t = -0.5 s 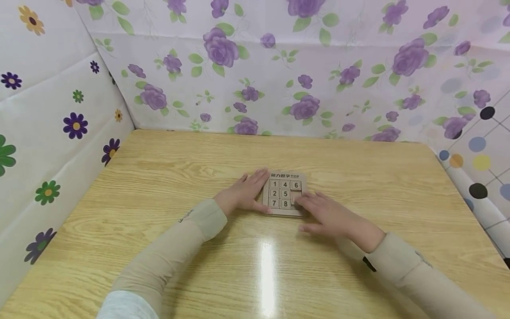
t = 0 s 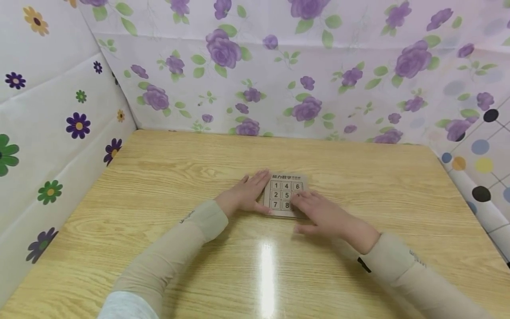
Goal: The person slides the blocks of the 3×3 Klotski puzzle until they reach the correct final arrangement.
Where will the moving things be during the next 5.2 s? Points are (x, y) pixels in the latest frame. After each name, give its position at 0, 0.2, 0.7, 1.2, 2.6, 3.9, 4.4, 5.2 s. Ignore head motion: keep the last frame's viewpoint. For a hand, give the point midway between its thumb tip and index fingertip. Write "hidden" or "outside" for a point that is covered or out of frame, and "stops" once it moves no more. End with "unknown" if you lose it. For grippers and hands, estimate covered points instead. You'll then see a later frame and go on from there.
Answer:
wooden tile numbered 8: (287, 205) (287, 205) (298, 205) stops
wooden tile numbered 6: (297, 186) (297, 186) (297, 186) (297, 186) (297, 186) (298, 186) (287, 186) (287, 186)
right hand: (288, 212) (283, 218) (294, 219) (285, 208) (286, 210) (290, 199) (283, 199) (292, 202)

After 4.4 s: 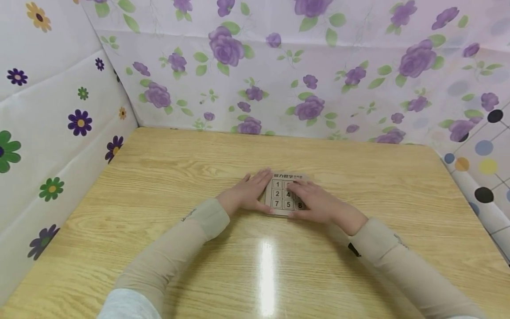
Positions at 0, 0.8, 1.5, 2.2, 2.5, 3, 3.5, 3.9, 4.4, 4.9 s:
wooden tile numbered 3: (300, 195) (300, 195) (299, 186) (299, 186) (299, 186) (299, 186) (299, 185) (289, 185) stops
wooden tile numbered 4: (288, 194) (288, 194) (293, 195) (300, 195) (300, 195) (300, 196) (300, 196) (300, 196) (300, 196) (300, 191)
wooden tile numbered 6: (288, 185) (289, 185) (289, 185) (289, 185) (288, 186) (289, 195) stops
right hand: (284, 198) (294, 201) (288, 207) (294, 203) (286, 197) (285, 208) (289, 198) (284, 199) (296, 208) (294, 202)

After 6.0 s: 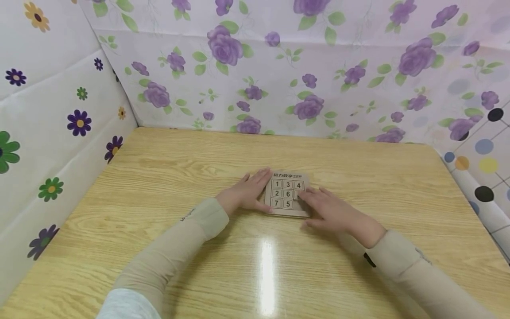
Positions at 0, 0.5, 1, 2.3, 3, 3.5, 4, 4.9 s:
wooden tile numbered 5: (288, 204) (288, 204) (299, 204) (299, 205) (299, 204) (299, 204) (298, 195) (299, 194)
wooden tile numbered 8: (299, 199) (299, 194) (299, 194) (298, 195) (288, 193) stops
wooden tile numbered 6: (288, 194) (288, 194) (288, 194) (288, 194) (288, 194) (288, 194) (288, 194) (291, 205)

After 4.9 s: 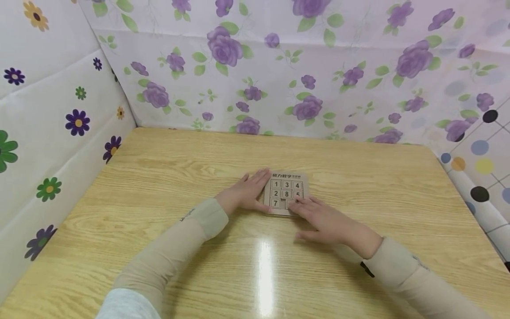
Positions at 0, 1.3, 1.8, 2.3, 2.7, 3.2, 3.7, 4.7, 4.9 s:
right hand: (288, 218) (285, 207) (285, 216) (286, 217) (287, 208) (285, 199) (284, 198) (293, 206) (287, 206)

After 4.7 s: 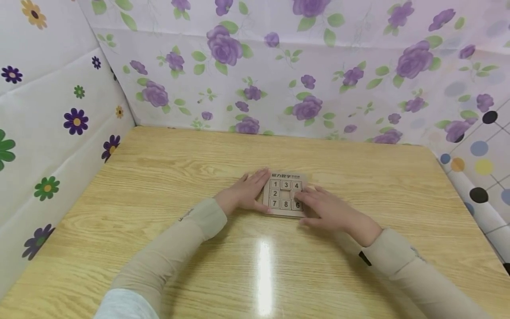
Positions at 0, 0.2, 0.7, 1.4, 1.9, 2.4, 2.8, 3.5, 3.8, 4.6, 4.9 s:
wooden tile numbered 5: (296, 195) (290, 194) (286, 194) (286, 194) (286, 194) (286, 194) (286, 194) (286, 184) stops
wooden tile numbered 3: (286, 185) (286, 185) (286, 185) (286, 185) (287, 185) (297, 185) stops
wooden tile numbered 4: (296, 185) (296, 185) (296, 186) (297, 196) (297, 195) (297, 195) hidden hidden hidden hidden hidden
wooden tile numbered 2: (275, 193) (275, 193) (275, 193) (275, 193) (275, 193) (275, 193) (275, 193) (275, 193) (276, 194) (286, 194) (286, 195)
right hand: (293, 206) (286, 207) (288, 201) (293, 206) (283, 198) (292, 198) (287, 207) (281, 201) (275, 209) (283, 206) (275, 197)

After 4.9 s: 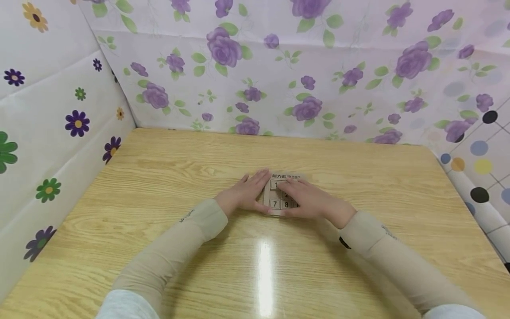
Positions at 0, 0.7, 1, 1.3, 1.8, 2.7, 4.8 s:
wooden tile numbered 5: (287, 185) (287, 185) (287, 185) (283, 185) (281, 185) (276, 185) (276, 185)

